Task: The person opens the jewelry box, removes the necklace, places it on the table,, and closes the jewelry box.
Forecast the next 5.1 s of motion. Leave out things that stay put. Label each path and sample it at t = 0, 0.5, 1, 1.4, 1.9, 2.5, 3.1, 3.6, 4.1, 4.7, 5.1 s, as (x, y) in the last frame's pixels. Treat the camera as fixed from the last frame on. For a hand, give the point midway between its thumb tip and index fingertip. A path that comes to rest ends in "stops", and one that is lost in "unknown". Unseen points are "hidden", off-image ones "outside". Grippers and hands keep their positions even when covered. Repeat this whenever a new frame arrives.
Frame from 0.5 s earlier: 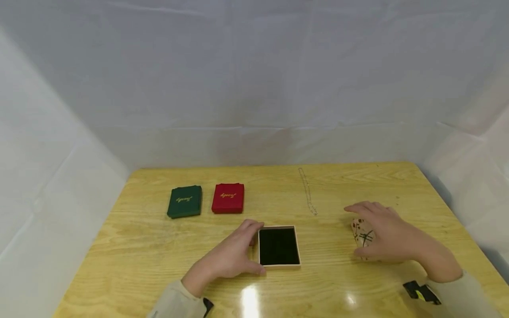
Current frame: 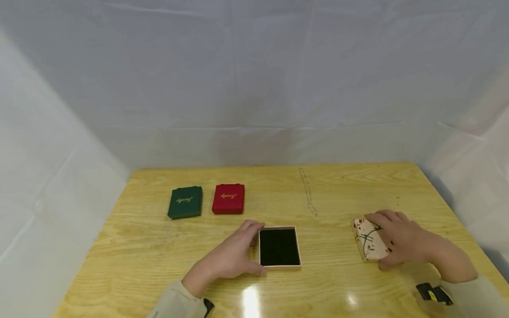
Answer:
cream floral box lid: (375, 238) (371, 237) (356, 230) (331, 230) (302, 238) (282, 244) (281, 248) (283, 248) stops
cream box base with black lining: (279, 247) (279, 247) (279, 247) (279, 247) (279, 249) (282, 266) stops
right hand: (359, 238) (356, 235) (338, 227) (315, 225) (289, 232) (272, 238) (270, 242) (275, 244) (281, 244) stops

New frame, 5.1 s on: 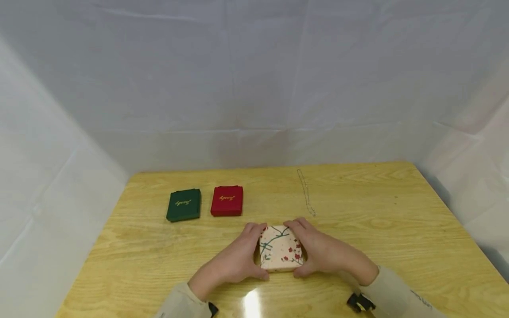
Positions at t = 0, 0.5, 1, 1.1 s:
cream floral box lid: (282, 247) (282, 238) (287, 212) (286, 208)
cream box base with black lining: (282, 270) (282, 261) (285, 232) (284, 228)
left hand: (262, 245) (262, 236) (255, 228) (252, 227)
right hand: (279, 244) (282, 235) (285, 211) (284, 207)

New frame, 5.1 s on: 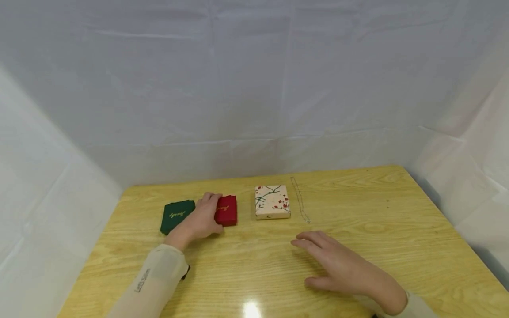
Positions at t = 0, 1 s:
red box lid with gold lettering: (224, 209) (231, 217)
red jewelry box base: (226, 223) (233, 233)
right hand: (290, 258) (282, 248)

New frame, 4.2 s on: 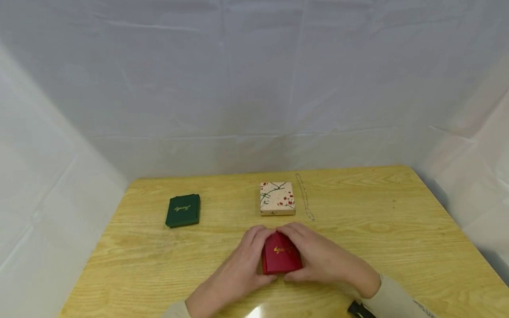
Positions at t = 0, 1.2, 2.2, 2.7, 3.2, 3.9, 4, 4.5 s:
red jewelry box base: (277, 272) (276, 273) (275, 272) (275, 272) (263, 261) stops

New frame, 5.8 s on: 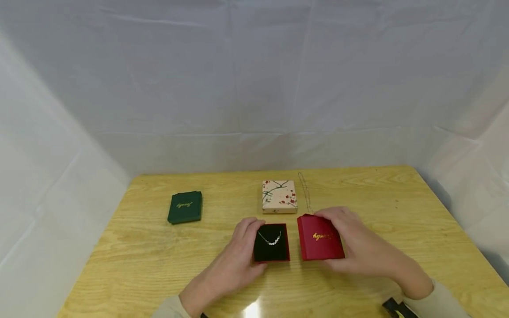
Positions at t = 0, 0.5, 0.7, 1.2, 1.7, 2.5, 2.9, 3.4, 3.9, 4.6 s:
red box lid with gold lettering: (321, 237) (343, 235) (348, 239) (359, 244) (362, 247) (361, 250) stops
red jewelry box base: (271, 244) (275, 246) (275, 249) (278, 253) (279, 255) (279, 256) (279, 262) stops
black necklace display pad: (271, 242) (274, 245) (275, 249) (278, 253) (279, 254) stops
silver beaded necklace: (272, 242) (275, 246) (276, 250) (279, 254) (280, 256) stops
left hand: (258, 239) (262, 244) (264, 247) (265, 251) (267, 253) (268, 256) (268, 257) (264, 254) stops
right hand: (309, 235) (327, 235) (332, 238) (343, 243) (348, 249) (351, 255) (339, 247) (306, 242) (283, 245) (283, 249)

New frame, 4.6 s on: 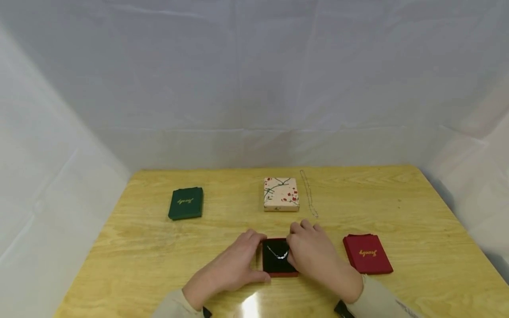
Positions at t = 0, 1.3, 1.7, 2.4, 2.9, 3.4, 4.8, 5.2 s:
black necklace display pad: (278, 255) (279, 256) (280, 253) (280, 245) (279, 243) (278, 244) stops
silver beaded necklace: (281, 256) (281, 260) (281, 255) (281, 247) stops
left hand: (262, 253) (262, 253) (262, 253) (261, 244) (261, 237) (264, 241) stops
right hand: (285, 247) (282, 245) (282, 237) (282, 225) (283, 223) (283, 225) (274, 245) (276, 247)

